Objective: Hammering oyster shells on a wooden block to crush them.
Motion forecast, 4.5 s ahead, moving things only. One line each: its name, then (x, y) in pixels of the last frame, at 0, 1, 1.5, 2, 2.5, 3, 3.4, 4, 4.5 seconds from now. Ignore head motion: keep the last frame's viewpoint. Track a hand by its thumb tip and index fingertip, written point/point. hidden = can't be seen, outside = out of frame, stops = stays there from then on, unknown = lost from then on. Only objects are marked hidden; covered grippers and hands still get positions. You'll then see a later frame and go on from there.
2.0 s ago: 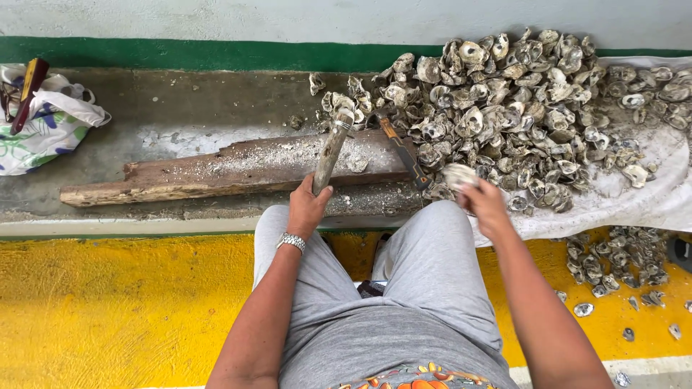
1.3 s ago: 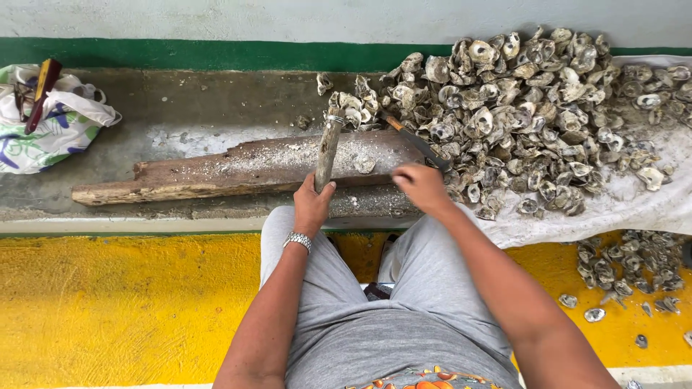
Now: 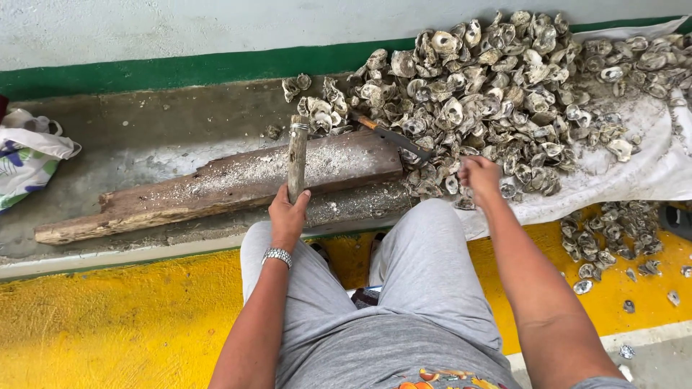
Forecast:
white and olive oyster shell: hidden (475, 151) (490, 124) hidden hidden hidden hidden hidden hidden
gray-brown oyster shell: hidden hidden hidden (452, 158) (452, 178) hidden hidden hidden hidden
pale gray oyster shell: hidden hidden hidden hidden hidden hidden (464, 147) (350, 151) (397, 130)
right hand: (465, 161)/(460, 159) (480, 148)/(475, 144) (500, 124)/(496, 129) (458, 149)/(454, 151) (449, 193)/(453, 182) (428, 172)/(434, 175) (459, 145)/(460, 142) (360, 148)/(359, 147) (395, 126)/(393, 119)

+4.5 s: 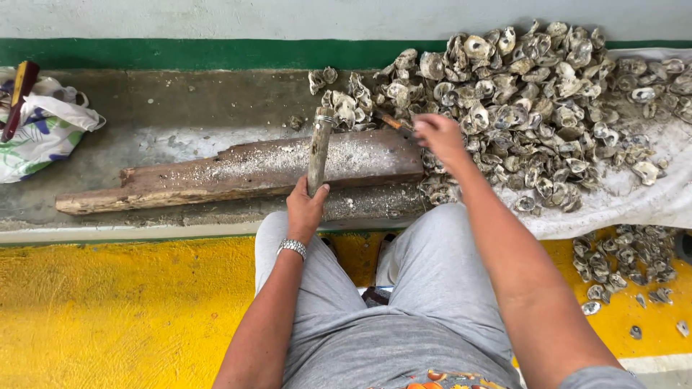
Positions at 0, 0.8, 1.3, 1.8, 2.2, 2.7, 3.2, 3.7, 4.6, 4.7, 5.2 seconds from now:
wooden stick with wire-bound nail: (319, 150) (317, 146) (327, 153) (336, 162) (336, 160) (338, 159) (328, 163) (350, 178) (327, 159) stops
orange and black claw hammer: (405, 130) (405, 130) (405, 130) (405, 131) (398, 128) (382, 160) (407, 150) stops
oyster shell with brown center: hidden (470, 160) (364, 149) (359, 151) (359, 151) (359, 151) (359, 151) (379, 165) (588, 252) hidden hidden
left hand: (326, 185)/(316, 175) (326, 181)/(316, 171) (328, 185)/(313, 170) (333, 188)/(319, 172) (332, 188)/(319, 172) (334, 187)/(322, 170) (330, 188)/(316, 177) (339, 208)/(331, 185) (328, 192)/(318, 176) stops
right hand: (418, 123)/(415, 116) (474, 157)/(475, 156) (372, 143)/(374, 139) (427, 146)/(427, 136) (411, 165)/(412, 162) (402, 189)/(405, 171) (417, 179)/(417, 154) (380, 158)/(382, 161) (580, 258)/(576, 257) (585, 252)/(582, 252) (511, 200)/(528, 195)

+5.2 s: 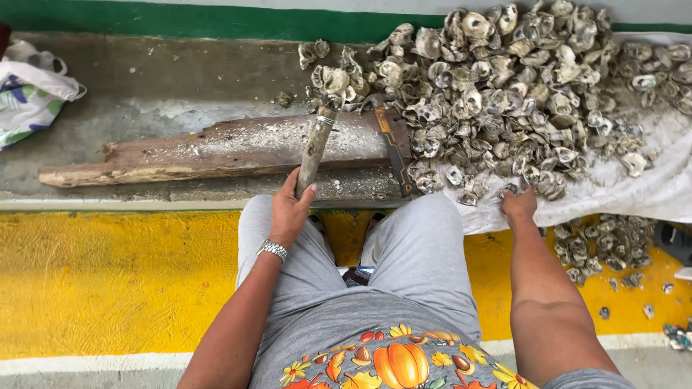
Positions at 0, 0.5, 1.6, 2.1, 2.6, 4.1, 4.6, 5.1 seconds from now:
wooden stick with wire-bound nail: (315, 150) (316, 151) (324, 157) (325, 163) (324, 159) (326, 155) (323, 154) (321, 151)
orange and black claw hammer: (390, 148) (390, 148) (377, 152) (359, 169) (381, 144) (389, 146) stops
gray and white oyster shell: (509, 191) (403, 141) (343, 149) (343, 149) (343, 149) (489, 221) hidden hidden
right hand: (506, 194)/(523, 189) (411, 142)/(412, 136) (382, 177)/(386, 168) (377, 191)/(383, 180) (389, 166)/(398, 146) (492, 210)/(488, 225) (540, 220)/(538, 219) (497, 165)/(505, 144)

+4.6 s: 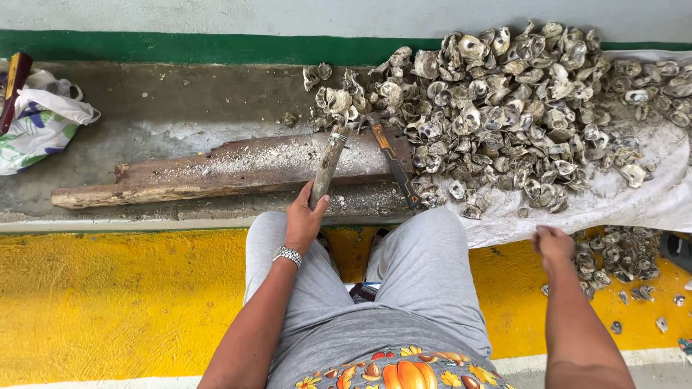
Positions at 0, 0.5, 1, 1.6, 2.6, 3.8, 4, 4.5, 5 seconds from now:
orange and black claw hammer: (389, 158) (389, 158) (389, 158) (389, 158) (391, 144) (389, 145) (379, 133) (390, 151) (390, 151)
small gray oyster shell: hidden hidden hidden (400, 154) (351, 160) (351, 160) (351, 160) (419, 165) hidden
right hand: (539, 229)/(537, 227) (495, 176)/(501, 156) (501, 176)/(509, 166) (403, 151)/(396, 147) (393, 166)/(402, 164) (394, 165)/(405, 152) (374, 151)/(372, 138) (422, 170)/(422, 163) (557, 241)/(552, 244)

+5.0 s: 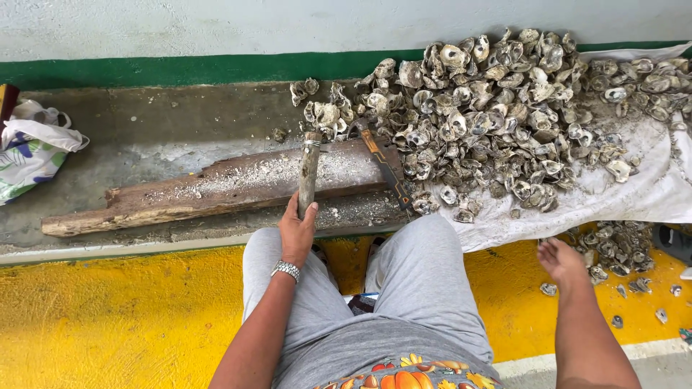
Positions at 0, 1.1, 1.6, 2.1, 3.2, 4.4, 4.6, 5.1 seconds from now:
wooden stick with wire-bound nail: (308, 174) (307, 170) (307, 166) (314, 176) (322, 181) (325, 182) (324, 184) (331, 180)
orange and black claw hammer: (383, 166) (383, 166) (383, 166) (383, 166) (373, 143) (382, 142) (381, 148) (384, 147)
white oyster shell with dark spot: hidden (496, 114) (471, 111) (341, 169) (341, 168) (341, 168) (341, 168) (352, 164)
left hand: (316, 204)/(302, 190) (314, 199)/(301, 186) (316, 197)/(304, 184) (315, 206)/(303, 192) (320, 210)/(307, 195) (326, 210)/(312, 195) (324, 212)/(312, 197) (330, 213)/(319, 192)
right hand: (552, 238)/(548, 241) (488, 125)/(489, 126) (482, 120)/(482, 118) (351, 167)/(354, 161) (385, 191)/(388, 171) (392, 167)/(401, 152) (388, 168)/(397, 154) (353, 162)/(355, 159)

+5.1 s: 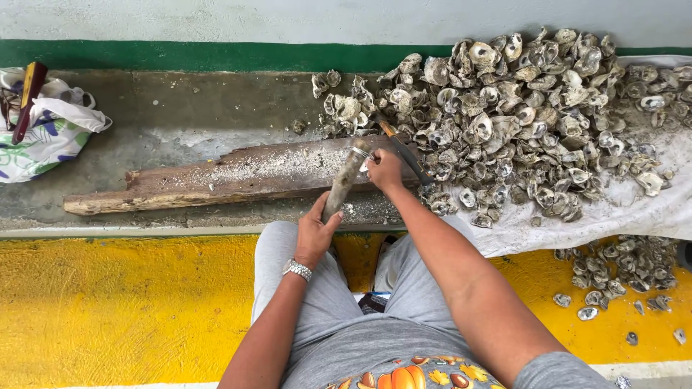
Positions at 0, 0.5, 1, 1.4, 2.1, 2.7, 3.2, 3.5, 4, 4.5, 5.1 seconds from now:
wooden stick with wire-bound nail: (345, 179) (338, 177) (343, 178) (347, 172) (345, 170) (341, 176) (329, 172) (327, 169) (325, 168) (322, 160) (326, 160)
orange and black claw hammer: (402, 149) (402, 149) (402, 143) (407, 145) (401, 155) (395, 151) (398, 165) stops
white oyster shell with dark spot: (367, 163) (357, 166) (361, 169) (361, 169) (361, 169) (361, 169) (384, 158) (474, 201) (635, 268) hidden hidden
left hand: (341, 213)/(332, 190) (335, 208)/(326, 192) (340, 204)/(327, 191) (342, 198)/(328, 183) (342, 192)/(328, 182) (338, 206)/(331, 193) (331, 202)/(322, 189) (328, 201)/(317, 186) (328, 199)/(318, 186) (326, 192)/(316, 179) (330, 188)/(321, 178)
right hand: (367, 161)/(369, 158) (365, 166)/(367, 157) (403, 162)/(408, 167) (410, 182)/(417, 161) (409, 193)/(420, 162) (393, 158)/(404, 154) (393, 158)/(393, 156) (487, 204)/(483, 200) (552, 223)/(548, 223) (530, 127)/(543, 120) (518, 133)/(521, 127)

